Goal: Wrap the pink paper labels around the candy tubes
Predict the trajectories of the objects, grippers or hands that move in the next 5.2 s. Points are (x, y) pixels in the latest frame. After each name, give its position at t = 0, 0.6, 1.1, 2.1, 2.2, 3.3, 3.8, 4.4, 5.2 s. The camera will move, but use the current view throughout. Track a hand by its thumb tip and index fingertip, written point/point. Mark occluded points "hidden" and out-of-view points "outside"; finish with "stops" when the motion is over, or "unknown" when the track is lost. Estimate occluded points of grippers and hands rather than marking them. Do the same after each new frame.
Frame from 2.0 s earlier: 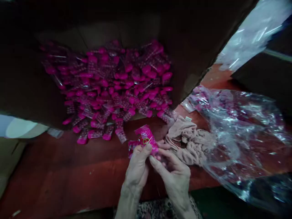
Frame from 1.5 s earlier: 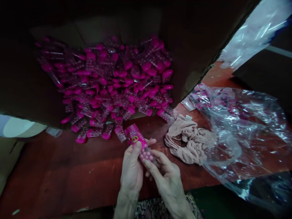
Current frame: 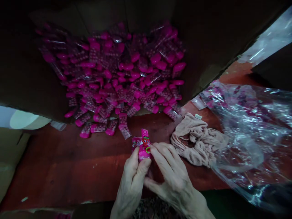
clear candy tube with pink cap: (144, 160) (145, 153) (143, 154) (141, 161) (142, 162) (143, 158) (139, 158) (138, 155) (93, 168)
pink printed label sleeve: (144, 146) (139, 134) (140, 136) (136, 145) (137, 142) (138, 146) (136, 148) (136, 149) (91, 164)
left hand: (147, 159)/(145, 146) (137, 139)/(149, 141) (138, 142)/(146, 141) (146, 154)/(155, 151) (139, 150)/(151, 145) (141, 152)/(146, 146) (138, 154)/(146, 150) (136, 156)/(149, 155) (99, 169)/(106, 164)
right hand: (146, 169)/(146, 147) (151, 159)/(159, 141) (143, 159)/(140, 161) (147, 167)/(142, 166) (148, 163)/(142, 165) (141, 158)/(142, 165) (140, 155)/(138, 167) (138, 163)/(135, 177) (156, 152)/(155, 147)

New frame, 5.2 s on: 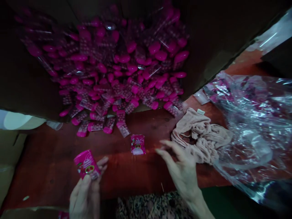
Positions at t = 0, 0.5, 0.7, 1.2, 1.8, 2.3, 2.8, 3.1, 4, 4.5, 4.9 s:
clear candy tube with pink cap: (89, 169) (128, 173) (126, 175) (130, 173) (132, 172) (136, 173) (127, 156) (122, 165) hidden hidden hidden
pink printed label sleeve: (87, 165) (127, 176) (125, 177) (130, 174) (132, 170) (136, 171) (127, 157) (122, 165) hidden hidden hidden
pink printed label sleeve: (138, 145) (138, 145) (138, 145) (138, 145) (138, 145) (138, 145) (138, 145) (138, 145) (138, 145) (137, 144) (131, 149)
left hand: (96, 170)/(103, 164) (125, 184)/(127, 171) (128, 178)/(133, 166) (125, 176)/(132, 169) (136, 177)/(139, 167) (138, 177)/(143, 167) (114, 175)/(117, 170) (125, 167)/(118, 159) unknown
right hand: (156, 151)/(155, 146) (123, 175)/(119, 170) (126, 174)/(119, 173) (128, 171)/(124, 161) (145, 151)/(136, 145) (138, 156)/(130, 164) (139, 150)/(132, 147) (126, 155)/(121, 154) (143, 144)/(148, 141) (142, 145)/(142, 143) (137, 151)/(137, 154)

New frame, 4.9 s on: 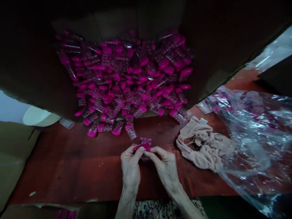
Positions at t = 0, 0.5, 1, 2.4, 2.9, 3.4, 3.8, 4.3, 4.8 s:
clear candy tube with pink cap: (130, 120) (130, 120) (135, 124) (140, 149) (145, 147) (144, 151) (147, 154) (148, 153) (148, 150)
pink printed label sleeve: (142, 148) (117, 151) (105, 151) (121, 137) (130, 132) (130, 134) (132, 136) (134, 137) (136, 133)
left hand: (143, 147)/(142, 147) (118, 148)/(117, 147) (108, 149)/(103, 148) (127, 133)/(128, 135) (136, 136)/(137, 136) (135, 137)/(142, 137) (140, 142)/(149, 143) (146, 143)/(150, 142) (139, 143)/(152, 142)
right hand: (146, 152)/(145, 155) (133, 134)/(132, 136) (132, 129)/(133, 127) (140, 157)/(140, 154) (144, 156)/(142, 150) (143, 158)/(140, 151) (145, 161)/(142, 151) (146, 159)/(144, 152) (146, 157)/(144, 150)

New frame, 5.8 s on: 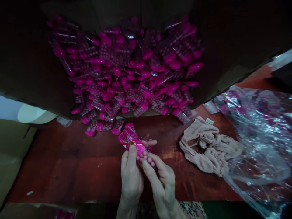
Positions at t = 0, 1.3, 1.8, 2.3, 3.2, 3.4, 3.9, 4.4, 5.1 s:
clear candy tube with pink cap: (145, 156) (144, 158) (139, 159) (147, 158) (139, 161) (138, 159) (141, 164) (143, 158) (138, 160)
pink printed label sleeve: (130, 140) (130, 142) (130, 141) (133, 144) (126, 147) (123, 145) (128, 146) (132, 143) (120, 150)
left hand: (134, 143)/(145, 143) (138, 148)/(145, 147) (130, 148)/(142, 142) (135, 157)/(148, 151) (140, 153)/(140, 156) (135, 152)/(139, 153) (142, 155)/(144, 161) (123, 150)/(128, 140) (122, 152)/(124, 148)
right hand: (145, 163)/(141, 157) (143, 165)/(140, 157) (145, 157)/(143, 168) (147, 167)/(143, 159) (142, 166)/(136, 163) (141, 166)/(135, 163) (143, 171)/(138, 162) (144, 161)/(139, 162) (141, 178)/(140, 148)

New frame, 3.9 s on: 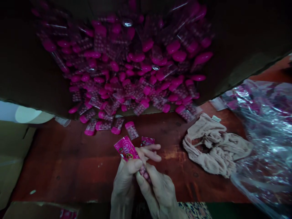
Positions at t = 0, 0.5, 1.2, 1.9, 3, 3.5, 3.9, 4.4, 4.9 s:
clear candy tube with pink cap: (141, 168) (144, 161) (137, 164) (143, 164) (143, 160) (123, 163) hidden hidden hidden
pink printed label sleeve: (126, 150) (131, 144) (118, 153) (127, 153) (138, 147) (120, 159) hidden hidden hidden
pink printed label sleeve: (148, 144) (148, 144) (148, 144) (148, 144) (148, 144) (148, 144) (148, 144) (147, 157) (141, 170)
left hand: (142, 160)/(145, 166) (121, 154)/(127, 141) (120, 156)/(122, 151) (124, 159)/(127, 144) (143, 154)/(142, 155) (121, 167)/(126, 164) unknown
right hand: (143, 176)/(138, 167) (144, 165)/(139, 165) (141, 184)/(140, 152) (143, 171)/(139, 152) (141, 170)/(144, 142) (146, 170)/(148, 145) (184, 148)/(186, 142) (153, 147)/(150, 147) (145, 154)/(145, 167)

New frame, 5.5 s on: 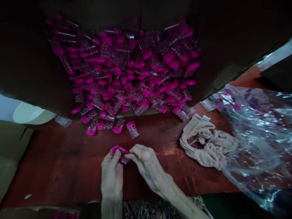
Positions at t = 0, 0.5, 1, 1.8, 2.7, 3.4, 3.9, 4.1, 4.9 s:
clear candy tube with pink cap: (132, 129) (131, 129) (141, 135) (141, 135) (146, 137) (147, 142) (153, 141) (153, 141) (153, 144)
pink printed label sleeve: (120, 154) (112, 148) (128, 143) (132, 145) (124, 140) (128, 135) (137, 128) (137, 128) (141, 131)
left hand: (121, 149)/(120, 150) (109, 141)/(107, 142) (124, 136)/(122, 137) (129, 143)/(126, 140) (118, 137)/(118, 139) (133, 132)/(124, 130) (140, 129)/(143, 130) (140, 131)/(146, 133) (146, 136)/(151, 136)
right hand: (128, 154)/(130, 163) (132, 135)/(133, 126) (135, 144)/(135, 139) (141, 142)/(138, 148) (146, 142)/(148, 137) (148, 146)/(148, 140) (152, 147)/(153, 140) (155, 150)/(155, 141) (152, 152)/(154, 143)

